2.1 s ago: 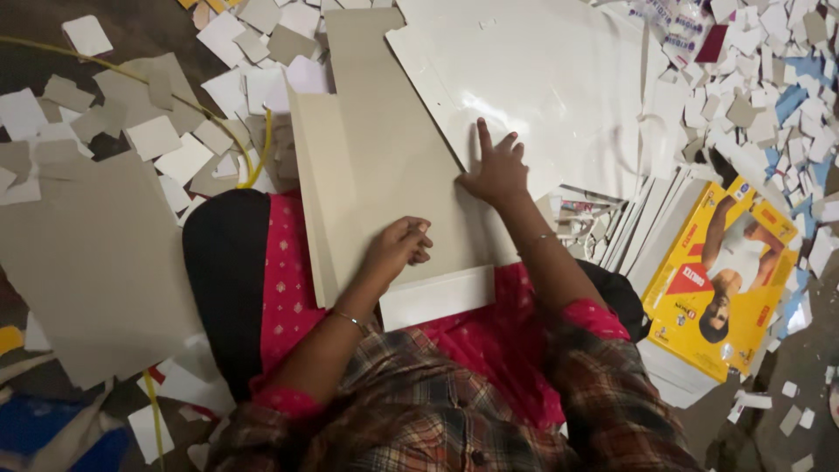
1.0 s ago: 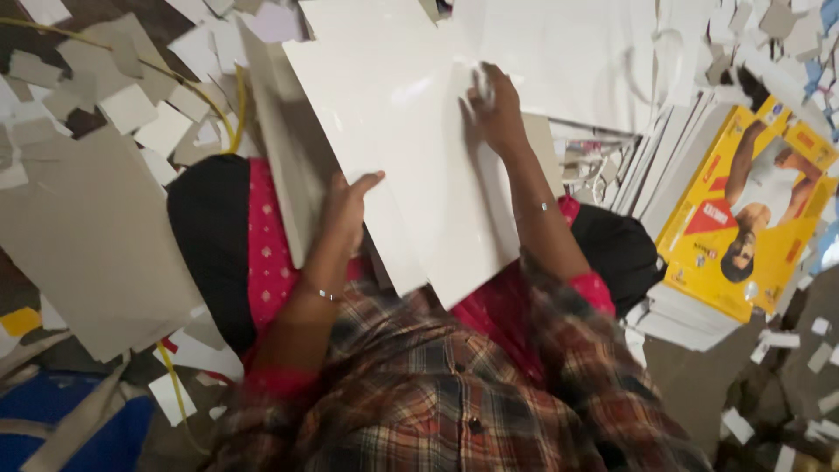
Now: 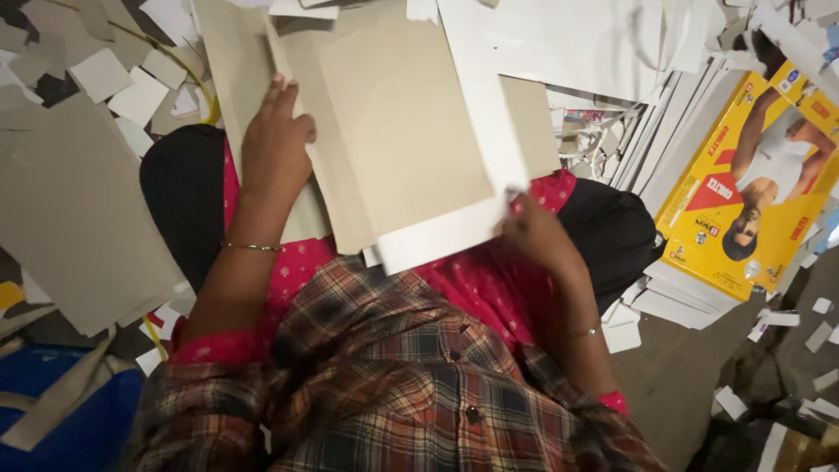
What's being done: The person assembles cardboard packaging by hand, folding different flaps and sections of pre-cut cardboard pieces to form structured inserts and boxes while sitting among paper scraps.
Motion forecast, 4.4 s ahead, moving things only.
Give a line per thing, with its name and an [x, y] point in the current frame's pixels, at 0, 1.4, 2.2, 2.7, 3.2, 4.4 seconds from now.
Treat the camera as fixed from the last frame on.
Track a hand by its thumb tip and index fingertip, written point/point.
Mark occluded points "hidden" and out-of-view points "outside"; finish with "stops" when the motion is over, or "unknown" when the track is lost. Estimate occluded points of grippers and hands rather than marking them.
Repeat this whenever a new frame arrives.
glossy white cardboard box blank: [400, 131] [379, 132] [375, 138] [365, 142] [370, 139] [341, 139]
white rectangular cardboard tab: hidden [287, 13] [287, 13] [287, 13] [287, 13] outside
small torn cardboard scraps: hidden hidden [419, 19] [410, 21] [357, 38] [376, 44]
left hand: [296, 135]/[305, 140] [379, 77]/[317, 52] [362, 78]/[292, 17] [357, 76]/[297, 20] [353, 81]/[305, 22] [190, 15]/outside
right hand: [507, 219]/[510, 184] [412, 42]/[412, 33] [433, 38]/outside [420, 21]/outside [355, 36]/outside [385, 45]/outside

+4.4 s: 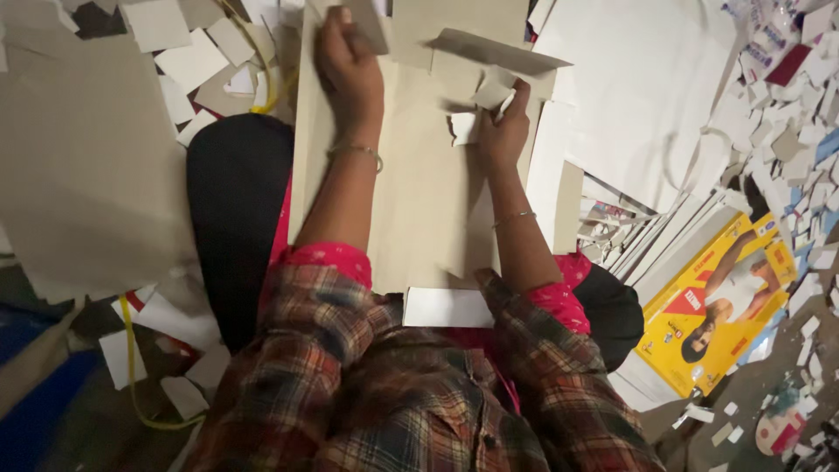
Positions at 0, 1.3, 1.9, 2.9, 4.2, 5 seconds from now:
glossy white cardboard box blank: [433, 177] [495, 239] [482, 251] [472, 237] [496, 185] [748, 239]
white rectangular cardboard tab: [367, 24] [64, 143] [99, 147] stops
left hand: [348, 34]/[347, 16] [151, 171]/[139, 155] [474, 296]/[480, 266] [426, 270]/[418, 239] [412, 234]/[401, 207] [422, 197]/[412, 159]
right hand: [487, 108]/[516, 77] [352, 211]/[325, 159] [465, 330]/[464, 303] [509, 257]/[526, 231] [511, 235]/[530, 210] [728, 297]/[742, 288]

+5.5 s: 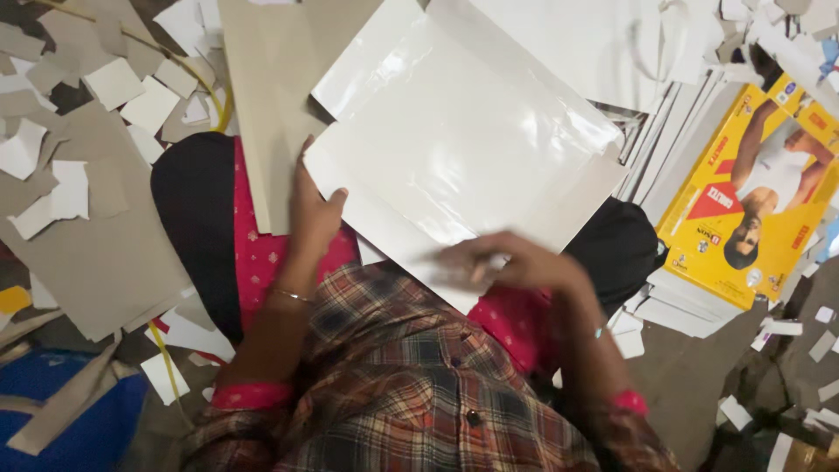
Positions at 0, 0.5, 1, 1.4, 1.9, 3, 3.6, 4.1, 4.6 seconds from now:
glossy white cardboard box blank: [465, 151] [472, 169] [488, 167] [489, 151] [838, 204] [813, 193] [703, 236] stops
white cardboard box blank with brown inside: [577, 39] [577, 39] [577, 39] [577, 39] [577, 39] [577, 39] [577, 39] outside outside
left hand: [343, 190]/[312, 142] [347, 202]/[329, 149] [356, 100]/[325, 124] [357, 107]/[316, 62] [511, 115]/[506, 48] [441, 160]/[441, 128] [559, 241]/[576, 193] outside unknown
right hand: [470, 268]/[448, 255] [596, 137]/[594, 155] [654, 163]/[624, 184] [609, 198]/[628, 210] outside [789, 261]/[833, 268] [604, 115]/[601, 60] [583, 96]/[561, 51] [690, 53]/[695, 28]

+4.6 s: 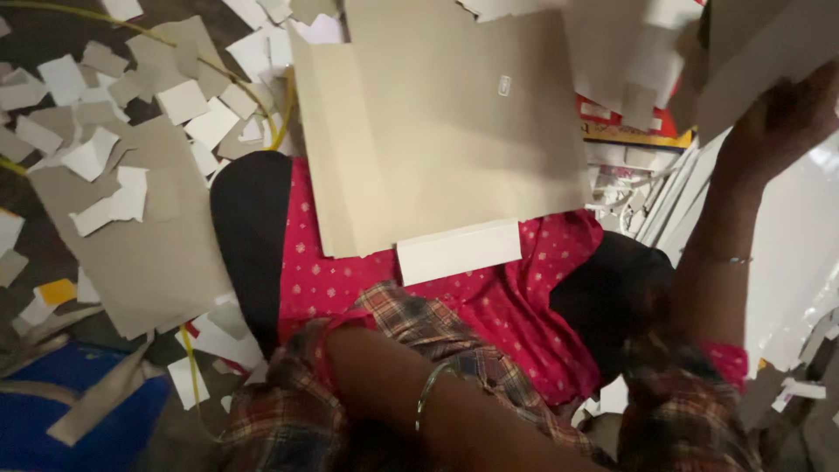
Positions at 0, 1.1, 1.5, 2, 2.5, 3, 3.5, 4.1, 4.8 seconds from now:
white cardboard box blank with brown inside: [760, 59] [503, 181] [493, 201] [496, 200] [492, 204] [499, 208] [501, 211] [481, 182] [480, 111]
right hand: [773, 106]/[781, 82] [530, 251]/[521, 226] [573, 242]/[566, 224] [552, 262]/[553, 236] [542, 232]/[554, 183] [491, 254]/[500, 206] [548, 225]/[547, 183] [521, 206]/[552, 181] [528, 198]/[522, 165]

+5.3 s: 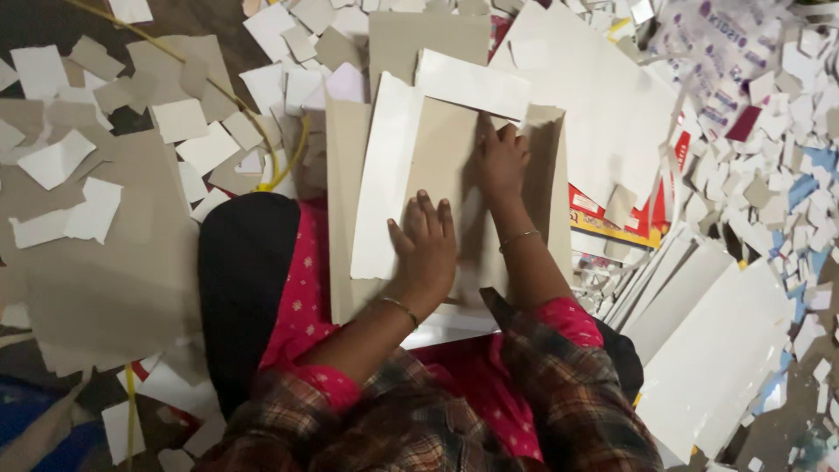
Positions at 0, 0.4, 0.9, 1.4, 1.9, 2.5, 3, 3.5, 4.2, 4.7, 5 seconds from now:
white cardboard box blank with brown inside: [452, 197] [454, 208] [450, 213] [460, 205] [459, 209] [461, 218] [452, 228] [453, 232] [447, 230] [446, 234] [455, 232]
torn white cardboard corner tabs: hidden hidden hidden [436, 99] [436, 99] [446, 109] [477, 152] [501, 195] [472, 238] [453, 236] hidden
left hand: [452, 252]/[440, 202] [471, 339]/[482, 274] [465, 397]/[496, 342] [422, 221]/[389, 176] [423, 200]/[366, 157] [423, 196]/[370, 159] [359, 177]/[360, 161] [356, 179]/[359, 163] [359, 187]/[360, 169] [358, 186]/[357, 168] [368, 186]/[362, 168]
right hand: [479, 149]/[486, 117] [484, 121]/[499, 114] [480, 114]/[505, 107] [483, 110]/[491, 62] [479, 110]/[487, 78] [434, 114]/[455, 99] [496, 135]/[498, 131] [510, 176]/[515, 176] [466, 241]/[495, 219] [444, 229]/[463, 207] [310, 242]/[354, 168]

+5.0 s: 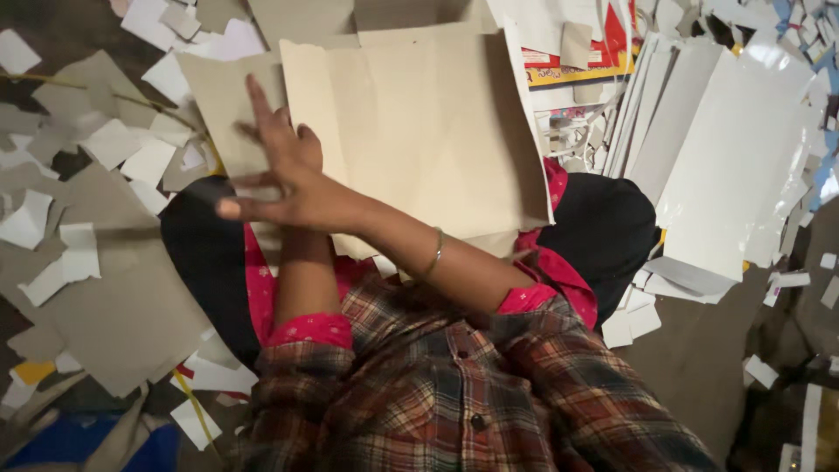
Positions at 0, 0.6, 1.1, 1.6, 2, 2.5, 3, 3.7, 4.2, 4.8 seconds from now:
white cardboard box blank with brown inside: [417, 138] [439, 113] [449, 138] [491, 160] [500, 190] [577, 186] outside [789, 176] [835, 148] [778, 136]
left hand: [305, 119]/[292, 102] [292, 103]/[290, 88] [270, 127]/[283, 126] [329, 261]/[343, 251] [379, 296]/[381, 280] [532, 308]/[540, 319] [718, 188]/[721, 192] [671, 197]/[668, 172] [497, 153]/[504, 141] [429, 158]/[405, 113]
right hand: [249, 199]/[259, 102] [604, 94]/[615, 85] [585, 142]/[578, 134] [629, 213]/[616, 194] [585, 269]/[600, 254] [735, 285]/[749, 256] outside [838, 249]/outside [752, 180]/[801, 167] [718, 110]/[728, 82]

